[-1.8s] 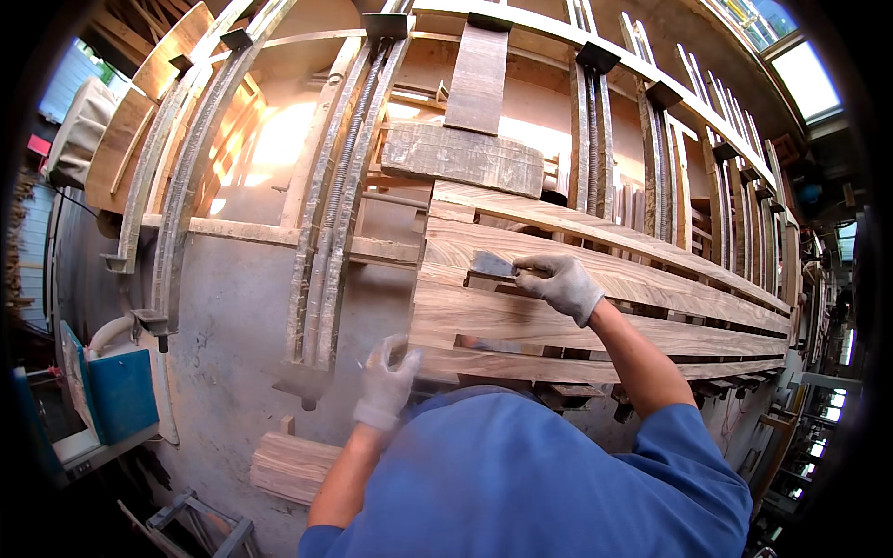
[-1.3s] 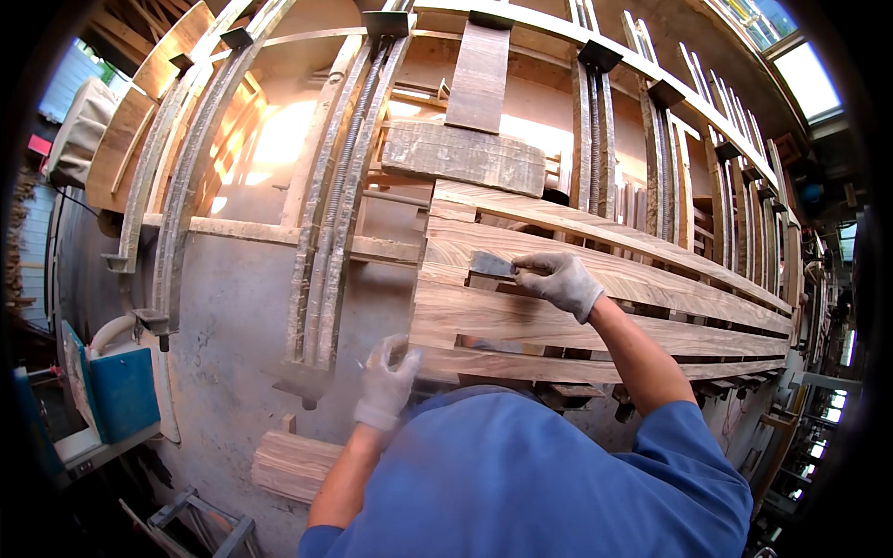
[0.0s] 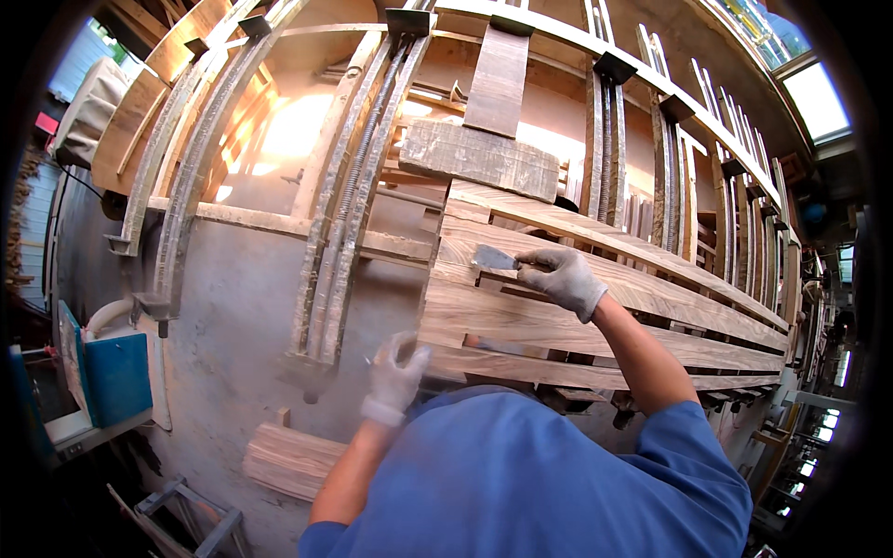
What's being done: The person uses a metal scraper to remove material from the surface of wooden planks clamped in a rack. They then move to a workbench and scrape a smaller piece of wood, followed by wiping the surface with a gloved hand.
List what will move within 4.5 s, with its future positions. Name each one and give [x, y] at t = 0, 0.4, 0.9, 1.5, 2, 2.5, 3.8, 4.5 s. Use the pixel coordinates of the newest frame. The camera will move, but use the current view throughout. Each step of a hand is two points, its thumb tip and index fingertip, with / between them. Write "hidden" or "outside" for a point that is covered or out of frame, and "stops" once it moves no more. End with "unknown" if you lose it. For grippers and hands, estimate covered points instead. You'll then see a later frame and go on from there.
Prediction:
metal scraper with wooden handle: [504, 259] [494, 277] [502, 280] [501, 265] [493, 259] [453, 244] [431, 244] [382, 262]
right hand: [522, 273]/[519, 261] [516, 286]/[512, 273] [523, 288]/[519, 277] [524, 276]/[518, 264] [513, 269]/[510, 257] [476, 256]/[475, 245] [458, 259]/[455, 252] [394, 278]/[390, 265]

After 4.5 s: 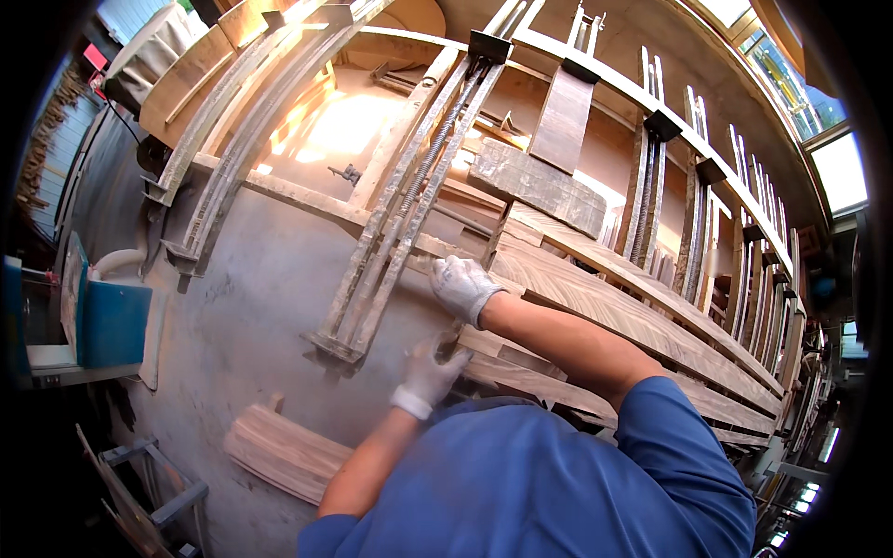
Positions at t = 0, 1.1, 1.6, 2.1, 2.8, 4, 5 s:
metal scraper with wooden handle: [431, 265] [452, 227] [459, 259] [493, 311] [554, 291] [524, 280] [499, 267]
left hand: [469, 354]/[452, 339] [467, 355]/[450, 338] [465, 355]/[451, 339] [474, 292]/[472, 278] [450, 329]/[438, 324] [463, 334]/[453, 321] [454, 331]/[450, 320]
right hand: [440, 282]/[438, 269] [458, 242]/[452, 237] [478, 270]/[473, 260] [503, 332]/[496, 318] [567, 309]/[560, 288] [545, 301]/[533, 285] [517, 287]/[507, 272]

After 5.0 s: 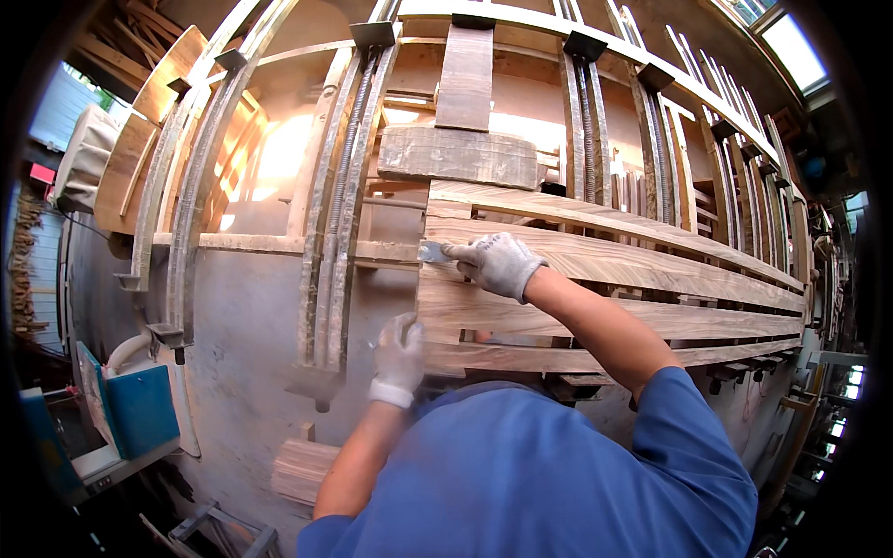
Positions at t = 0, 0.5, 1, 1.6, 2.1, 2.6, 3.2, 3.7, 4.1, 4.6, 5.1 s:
metal scraper with wooden handle: [440, 252] [458, 279] [466, 271] [463, 313] [475, 310] [488, 238] [474, 235] [467, 237] [480, 225] [479, 208] [497, 201]
right hand: [463, 267]/[451, 254] [487, 293]/[470, 284] [488, 288]/[474, 273] [492, 326]/[480, 315] [503, 322]/[489, 305] [510, 255]/[497, 237] [500, 249]/[485, 236] [494, 252]/[477, 237] [505, 240]/[491, 227] [497, 226]/[488, 213] [514, 216]/[507, 202]

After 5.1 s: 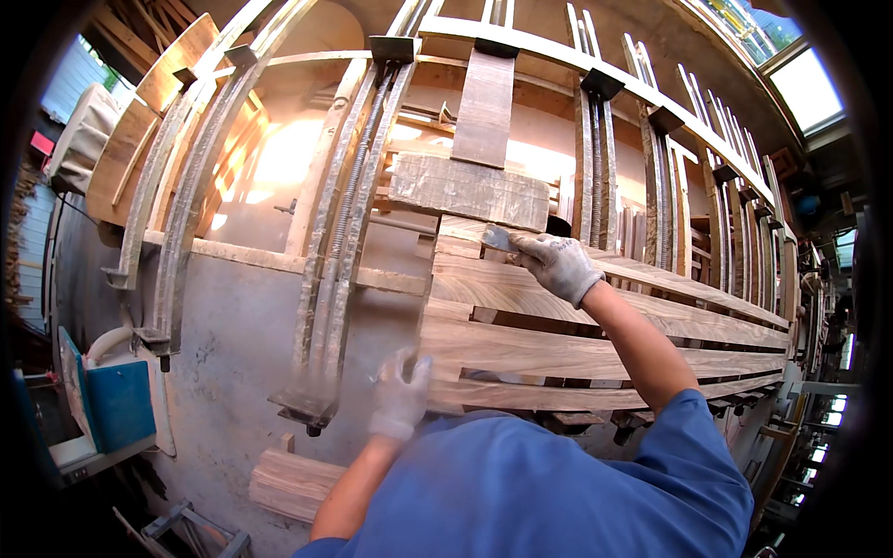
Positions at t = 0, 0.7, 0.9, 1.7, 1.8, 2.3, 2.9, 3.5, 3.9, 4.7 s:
metal scraper with wooden handle: [505, 240] [496, 237] [463, 230] [438, 241] [412, 246] [381, 279] [410, 273] [504, 246] [457, 238] [496, 237]
right hand: [520, 256]/[515, 241] [519, 251]/[508, 240] [488, 244]/[477, 234] [462, 249]/[455, 235] [432, 256]/[427, 240] [389, 300]/[394, 293] [435, 295]/[431, 281] [524, 261]/[517, 241] [480, 253]/[471, 234] [522, 251]/[510, 233]

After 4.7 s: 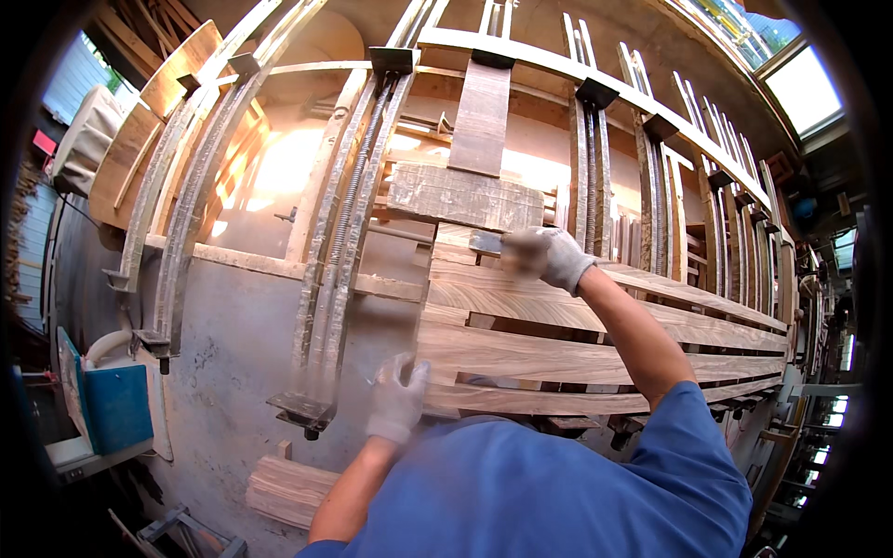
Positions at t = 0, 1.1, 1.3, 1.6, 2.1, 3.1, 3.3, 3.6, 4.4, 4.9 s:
metal scraper with wooden handle: [493, 244] [464, 224] [503, 241] [461, 235] [505, 246] [495, 277] [487, 276] [442, 272] [470, 272] [475, 259]
right hand: [517, 258]/[506, 240] [486, 237]/[477, 221] [524, 254]/[516, 238] [481, 249]/[473, 232] [524, 256]/[516, 241] [520, 292]/[507, 273] [513, 287]/[499, 272] [466, 285]/[453, 272] [495, 288]/[482, 272] [500, 276]/[490, 261]

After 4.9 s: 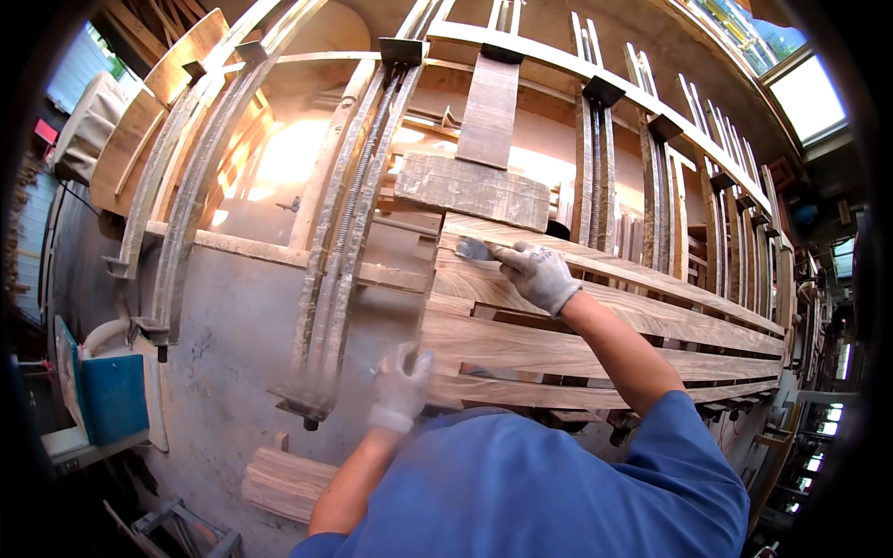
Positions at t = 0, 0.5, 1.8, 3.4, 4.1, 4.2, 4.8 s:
metal scraper with wooden handle: [480, 250] [497, 248] [378, 269] [446, 159] [439, 190] [455, 201] [499, 259]
right hand: [505, 267]/[495, 253] [520, 265]/[512, 248] [381, 285]/[383, 283] [454, 175]/[449, 172] [455, 199]/[451, 199] [474, 207]/[471, 211] [516, 277]/[515, 258]

